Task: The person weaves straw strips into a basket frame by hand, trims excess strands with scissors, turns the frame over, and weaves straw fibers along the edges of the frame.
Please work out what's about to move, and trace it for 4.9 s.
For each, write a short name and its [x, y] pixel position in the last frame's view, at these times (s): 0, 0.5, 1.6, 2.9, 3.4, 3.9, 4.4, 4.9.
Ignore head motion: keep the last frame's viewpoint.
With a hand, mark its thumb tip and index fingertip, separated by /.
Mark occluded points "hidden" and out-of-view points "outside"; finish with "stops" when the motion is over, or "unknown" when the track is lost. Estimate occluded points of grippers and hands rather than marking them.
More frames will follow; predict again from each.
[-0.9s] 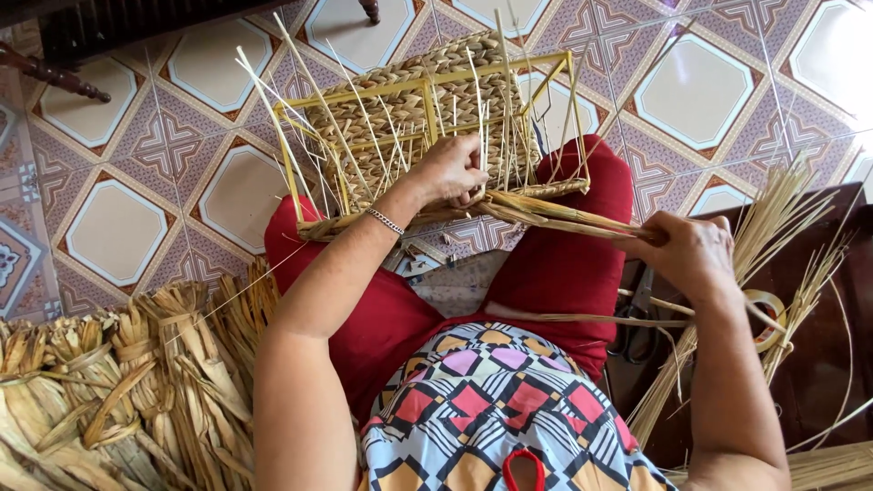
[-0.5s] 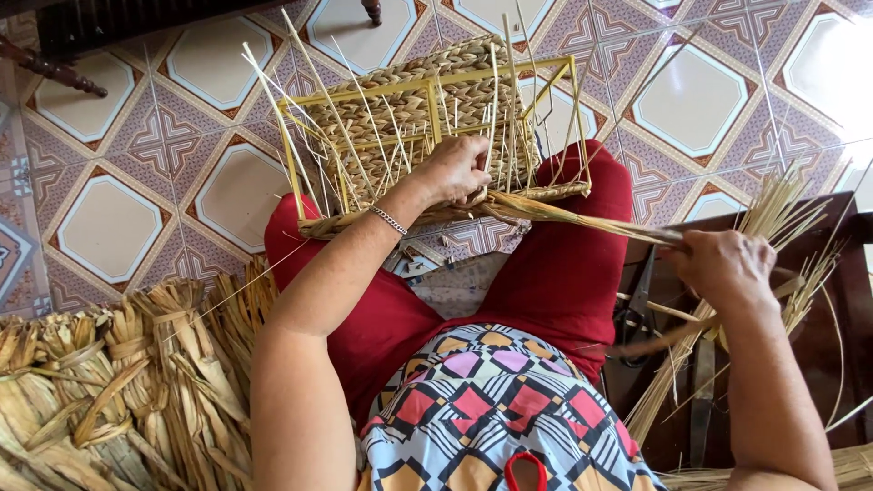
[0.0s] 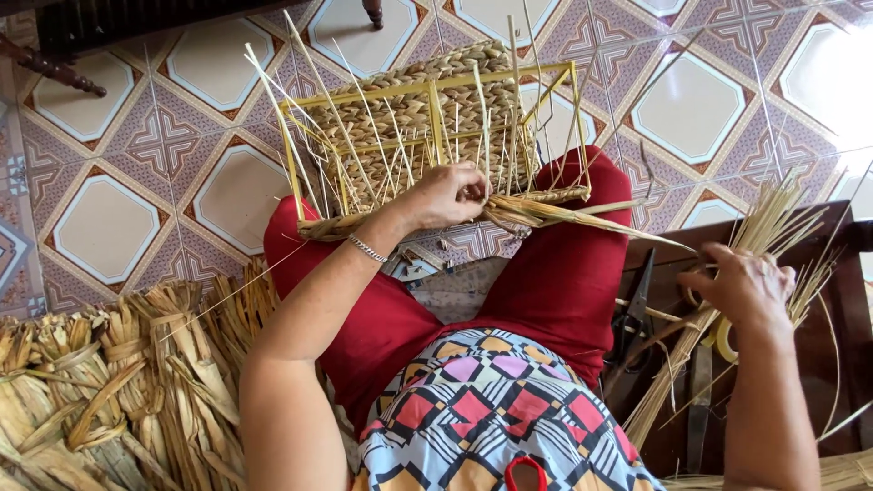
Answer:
straw weaving strips: [566, 215] [562, 208] [564, 213] [564, 201] [565, 203] [585, 198] [583, 192] [571, 202]
left hand: [479, 200]/[479, 195] [472, 198]/[475, 195] [487, 202]/[479, 196] [472, 179]/[478, 166] [478, 178]/[491, 162] [484, 207]/[503, 183] [508, 208]/[499, 195] [496, 204]/[493, 193]
right hand: [680, 269]/[705, 254] [509, 202]/[507, 191] [501, 234]/[499, 207] [507, 196]/[510, 192] [507, 191]/[512, 186] [516, 199]/[510, 191] [514, 192]/[522, 191] [528, 196]/[556, 200]

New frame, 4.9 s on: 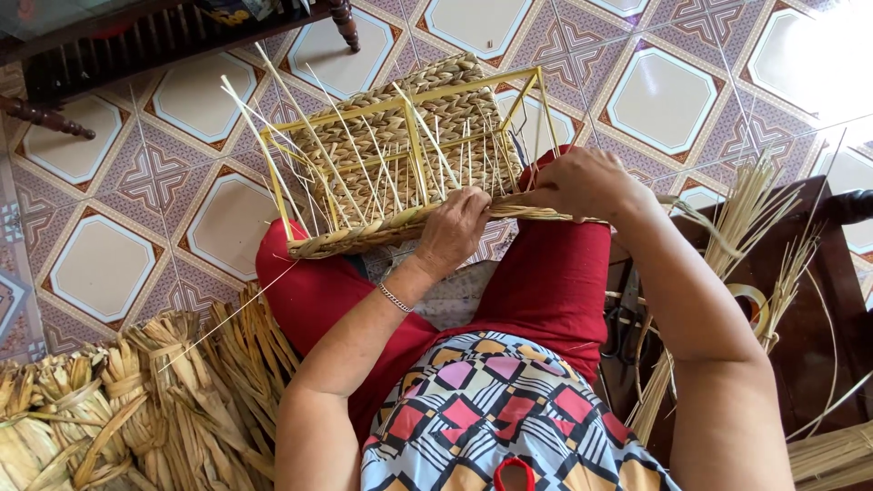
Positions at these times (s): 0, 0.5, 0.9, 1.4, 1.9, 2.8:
straw weaving strips: [562, 206] [560, 209] [582, 207] [572, 246] [574, 224] [556, 209]
left hand: [488, 211]/[485, 201] [490, 211]/[484, 205] [482, 203]/[487, 200] [492, 196]/[482, 168] [499, 198]/[513, 202] [518, 215]/[499, 206]
right hand: [519, 202]/[548, 205] [537, 218]/[547, 206] [509, 188]/[531, 183] [523, 230]/[530, 228] [537, 237]/[548, 225] [576, 182]/[569, 205]

